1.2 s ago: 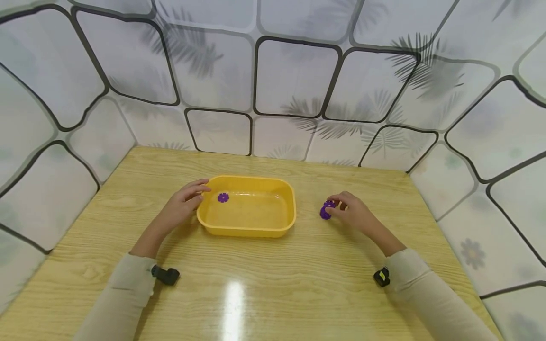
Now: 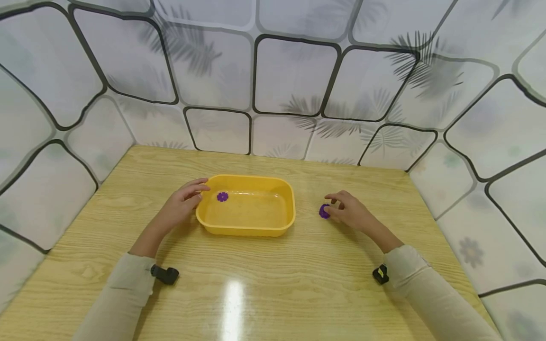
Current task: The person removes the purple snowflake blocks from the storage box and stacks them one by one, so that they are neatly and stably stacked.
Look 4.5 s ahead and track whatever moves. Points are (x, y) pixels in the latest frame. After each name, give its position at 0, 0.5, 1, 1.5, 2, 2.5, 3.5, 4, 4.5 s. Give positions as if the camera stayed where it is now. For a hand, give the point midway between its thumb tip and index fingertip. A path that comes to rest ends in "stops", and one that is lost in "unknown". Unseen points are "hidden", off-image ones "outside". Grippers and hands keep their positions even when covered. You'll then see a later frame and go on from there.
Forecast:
purple snowflake block: (223, 197) (223, 197) (223, 197) (223, 197) (223, 201) (222, 204) (222, 201) (231, 195) (261, 191)
right hand: (324, 203) (296, 185) (245, 187) (222, 196) (221, 199) (222, 205) (219, 203) (228, 198) (258, 194)

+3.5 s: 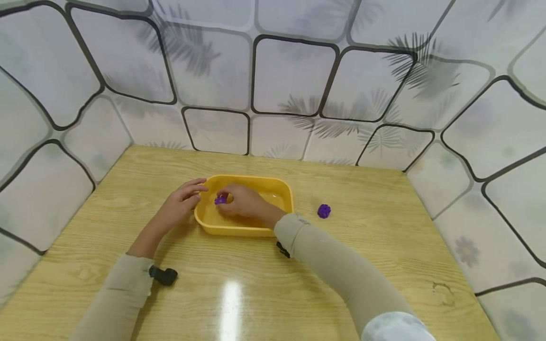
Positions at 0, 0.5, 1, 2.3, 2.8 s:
purple snowflake block: (220, 201) (229, 196) (260, 192) (325, 208) (323, 209)
right hand: (218, 203) (226, 198) (256, 194) (322, 206) (323, 205)

